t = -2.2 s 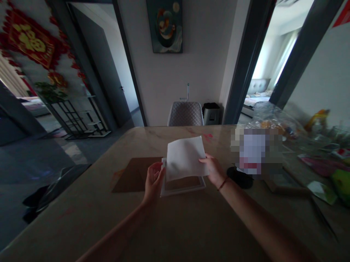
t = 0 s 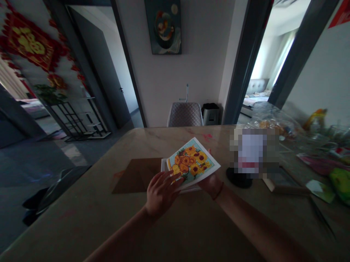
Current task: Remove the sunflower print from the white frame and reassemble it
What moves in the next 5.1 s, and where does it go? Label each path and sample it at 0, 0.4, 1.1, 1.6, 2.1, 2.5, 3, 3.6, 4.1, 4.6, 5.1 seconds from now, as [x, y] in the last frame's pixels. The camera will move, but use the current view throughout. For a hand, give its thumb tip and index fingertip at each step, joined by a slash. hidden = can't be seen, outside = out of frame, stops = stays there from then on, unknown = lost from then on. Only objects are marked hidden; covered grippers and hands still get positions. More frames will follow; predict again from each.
sunflower print: [192, 163] [185, 163] [186, 169] [183, 176] [172, 158] [178, 161] [181, 173] [181, 174] [182, 173] [179, 172] [179, 172]
left hand: [177, 189]/[184, 180] [174, 185]/[181, 178] [158, 162]/[163, 160] [165, 160]/[169, 164] [154, 160]/[155, 159] [162, 164]/[164, 161] [165, 172]/[164, 169] [165, 175]/[165, 170] [177, 188]/[176, 173] [174, 182]/[172, 170] [169, 175]/[167, 167]
right hand: [206, 151]/[187, 153] [199, 155]/[194, 157] [197, 159]/[193, 155] [195, 162]/[190, 158] [201, 151]/[195, 154] [197, 157]/[196, 155] [196, 161]/[195, 163] [195, 165]/[194, 165] [196, 166]/[195, 161] [189, 181]/[190, 164] [189, 173]/[191, 161]

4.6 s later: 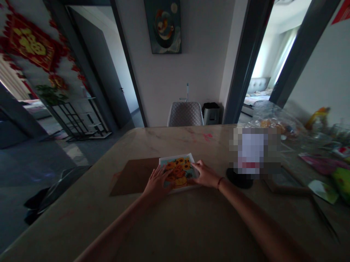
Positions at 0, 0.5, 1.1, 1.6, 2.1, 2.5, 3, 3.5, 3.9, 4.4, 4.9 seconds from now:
sunflower print: [179, 172] [179, 172] [182, 173] [185, 166] [185, 165] [185, 165] [185, 165] [185, 165] [185, 164] [184, 159] [183, 165]
white picture frame: [179, 173] [179, 174] [182, 174] [185, 168] [185, 166] [185, 166] [185, 166] [185, 166] [185, 165] [184, 161] [183, 167]
brown backing board: [135, 176] [135, 176] [135, 176] [139, 175] [139, 175] [139, 175] [141, 177] [138, 183] [137, 189] [153, 177] [154, 177]
left hand: [174, 182]/[172, 170] [168, 176]/[166, 167] [152, 171]/[150, 166] [141, 171]/[137, 165] [135, 169]/[134, 167] [152, 174]/[143, 166] [135, 182]/[150, 170] [140, 182]/[151, 176] [141, 183]/[147, 173] [152, 172]/[156, 159] [158, 174]/[165, 165]
right hand: [189, 182]/[189, 164] [189, 173]/[191, 161] [201, 166]/[196, 163] [205, 164]/[201, 161] [204, 161]/[200, 162] [203, 162]/[200, 163] [203, 162]/[200, 163] [205, 159]/[203, 166] [204, 160]/[201, 164] [199, 166]/[197, 163] [194, 162]/[193, 166]

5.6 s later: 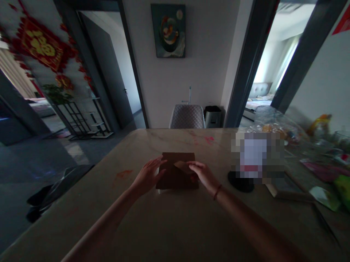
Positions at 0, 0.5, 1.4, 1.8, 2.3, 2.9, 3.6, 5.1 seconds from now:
left hand: [165, 170]/[166, 161] [165, 175]/[166, 170] [158, 171]/[158, 168] [158, 171]/[159, 167] [159, 172]/[161, 167] [162, 173]/[163, 167] [167, 183]/[163, 166] [174, 185]/[164, 166]
right hand: [190, 166]/[186, 165] [188, 170]/[189, 165] [186, 180]/[190, 163] [187, 180]/[189, 167] [192, 177]/[192, 165] [192, 176]/[192, 166] [190, 177]/[187, 171] [198, 169]/[193, 165]

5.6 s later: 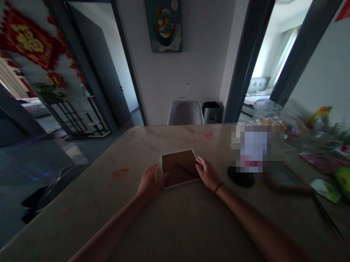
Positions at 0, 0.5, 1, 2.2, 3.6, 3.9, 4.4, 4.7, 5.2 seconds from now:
white picture frame: [180, 168] [182, 163] [178, 161] [186, 157] [176, 159] stops
brown backing board: [180, 167] [182, 163] [178, 160] [186, 157] hidden hidden hidden hidden hidden
left hand: [167, 172]/[161, 163] [170, 179]/[167, 169] [166, 173]/[160, 157] [175, 181]/[173, 172] [160, 166]/[161, 165] [161, 170]/[161, 170] [164, 173]/[161, 167] [144, 160]/[151, 177] [151, 164]/[155, 162]
right hand: [197, 165]/[196, 158] [192, 168]/[197, 157] [189, 172]/[196, 152] [197, 158]/[201, 148] [187, 174]/[192, 163] [190, 173]/[193, 161] [190, 172]/[193, 161] [209, 153]/[201, 169] [206, 156]/[202, 166]

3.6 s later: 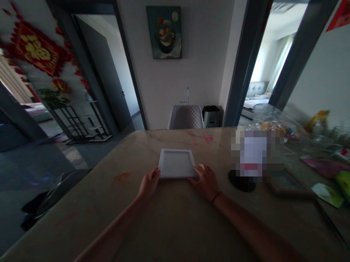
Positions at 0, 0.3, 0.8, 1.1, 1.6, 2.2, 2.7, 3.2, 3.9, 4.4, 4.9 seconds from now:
sunflower print: [177, 163] [179, 164] [179, 162] [179, 163] [179, 163] [180, 162] [178, 154] [170, 158] [170, 162] [187, 185] [190, 200]
white picture frame: [177, 164] [179, 165] [179, 163] [179, 163] [179, 163] [180, 163] [178, 155] [170, 159] [170, 164] [186, 186] [190, 200]
left hand: [161, 170]/[162, 169] [163, 175]/[162, 174] [165, 177]/[162, 171] [146, 164]/[152, 182] [152, 168]/[156, 167] [168, 180]/[169, 172] [165, 177]/[164, 169] [164, 178]/[174, 166] [164, 179]/[176, 170] [169, 194]/[181, 189] [165, 189]/[173, 182]
right hand: [188, 178]/[192, 167] [191, 177]/[194, 165] [191, 176]/[194, 165] [210, 157]/[202, 173] [207, 160]/[203, 170] [197, 167]/[199, 169] [195, 168]/[196, 165] [189, 174]/[190, 171] [191, 178]/[188, 176] [205, 160]/[194, 168] [199, 164]/[191, 163]

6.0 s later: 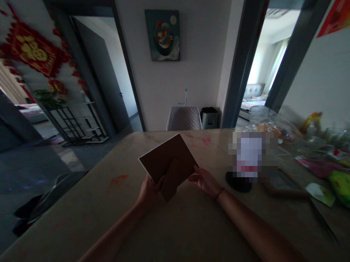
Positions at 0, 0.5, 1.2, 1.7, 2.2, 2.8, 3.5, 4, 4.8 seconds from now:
white picture frame: [169, 162] [173, 172] [173, 170] [178, 168] [177, 170] [177, 171] [179, 175] stops
brown backing board: [169, 163] [173, 172] [173, 169] [178, 167] [177, 169] [177, 170] [179, 174] stops
left hand: [164, 176]/[159, 171] [151, 166]/[153, 166] [154, 172]/[155, 174] [165, 179]/[161, 173] [168, 183]/[163, 180] [171, 188]/[173, 181] [161, 180]/[164, 174] [160, 179]/[162, 172] [157, 181]/[158, 179]
right hand: [194, 167]/[192, 171] [196, 165]/[193, 166] [192, 169]/[191, 167] [198, 168]/[192, 167] [190, 174]/[192, 170] [186, 179]/[186, 172] stops

